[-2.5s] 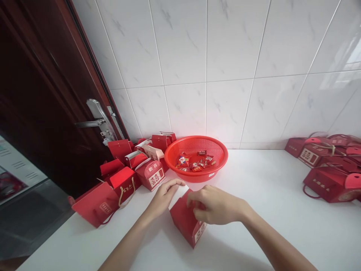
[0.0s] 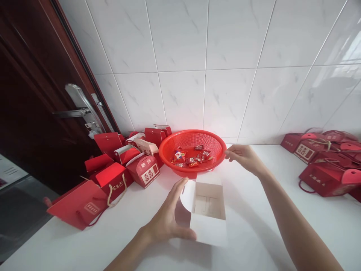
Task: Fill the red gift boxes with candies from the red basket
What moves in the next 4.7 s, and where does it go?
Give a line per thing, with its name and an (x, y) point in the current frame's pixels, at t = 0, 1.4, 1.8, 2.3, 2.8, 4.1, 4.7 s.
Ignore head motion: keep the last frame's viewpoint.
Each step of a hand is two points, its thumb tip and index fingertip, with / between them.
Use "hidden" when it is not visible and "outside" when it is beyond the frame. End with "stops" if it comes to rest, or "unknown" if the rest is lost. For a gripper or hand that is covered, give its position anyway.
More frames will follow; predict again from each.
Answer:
red gift box with white interior: (204, 211) (209, 193) stops
red and white wrapped candies: hidden (205, 153) (205, 153) (205, 153) (205, 153) (206, 153) (205, 165)
left hand: (196, 237)/(186, 178) (197, 171)/(195, 168) (204, 170)/(205, 165) (205, 172)/(206, 170) (206, 169)/(203, 167) (208, 155)/(203, 154) (197, 153)/(196, 150)

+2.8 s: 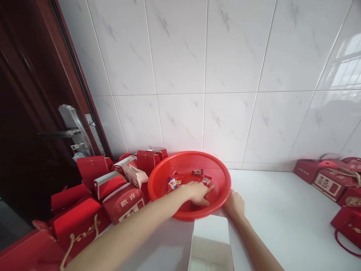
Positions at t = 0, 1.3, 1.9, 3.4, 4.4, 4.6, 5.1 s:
red and white wrapped candies: (206, 181) (208, 182) (207, 198) stops
left hand: (207, 207)/(203, 203) (210, 186)/(204, 183) (196, 181)/(195, 177) (187, 186)/(184, 183) (189, 184)/(188, 180) (191, 190)/(194, 182) (195, 197)/(205, 183)

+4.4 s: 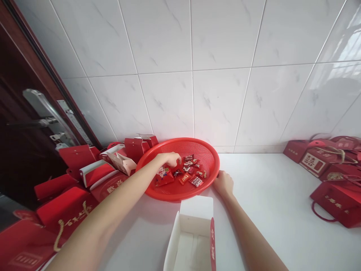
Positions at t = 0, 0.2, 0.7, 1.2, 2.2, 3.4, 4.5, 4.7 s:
left hand: (179, 169)/(179, 166) (182, 174)/(185, 167) (185, 181)/(196, 168) (191, 172)/(190, 169) (191, 172)/(187, 170) (191, 170)/(191, 168) (192, 166)/(193, 162) (194, 168)/(194, 163)

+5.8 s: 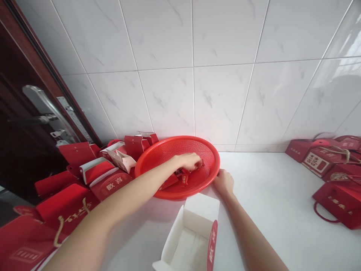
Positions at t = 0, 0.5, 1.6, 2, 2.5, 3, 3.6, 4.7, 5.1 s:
red and white wrapped candies: (197, 164) (194, 173) (194, 173) (196, 172) (196, 162) (195, 152) (192, 159) (200, 164) (202, 168)
left hand: (193, 169)/(198, 172) (197, 160)/(196, 157) (194, 167)/(190, 164) (192, 180)/(198, 174) (195, 172)/(194, 168) (199, 155)/(196, 153) (198, 157)/(197, 156) (204, 169)/(200, 170) (204, 174)/(201, 176)

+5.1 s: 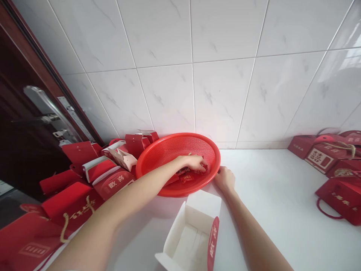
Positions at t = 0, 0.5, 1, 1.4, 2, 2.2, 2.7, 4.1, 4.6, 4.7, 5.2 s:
red and white wrapped candies: (202, 166) (201, 166) (202, 165) (201, 166) (202, 163) (200, 158) (192, 151) (191, 161) (189, 161) (190, 160) (192, 160)
left hand: (205, 171)/(202, 174) (204, 174)/(199, 170) (207, 172)/(202, 170) (201, 181)/(198, 175) (207, 170)/(202, 171) (208, 153)/(208, 160) (202, 148)/(199, 151) (184, 167)/(185, 163) (192, 163)/(189, 164) (193, 162)/(189, 164) (197, 168)/(189, 167)

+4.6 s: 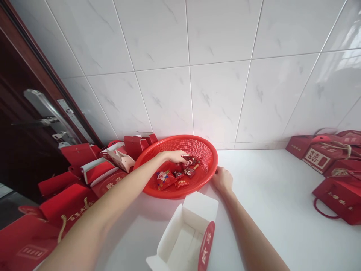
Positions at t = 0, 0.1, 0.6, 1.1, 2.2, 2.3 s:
red and white wrapped candies: (188, 162) (188, 161) (190, 160) (190, 161) (202, 167) (206, 180)
left hand: (190, 164)/(187, 165) (191, 163)/(188, 165) (195, 169)/(187, 168) (194, 168)/(188, 169) (207, 169)/(210, 161) (208, 186)/(212, 177)

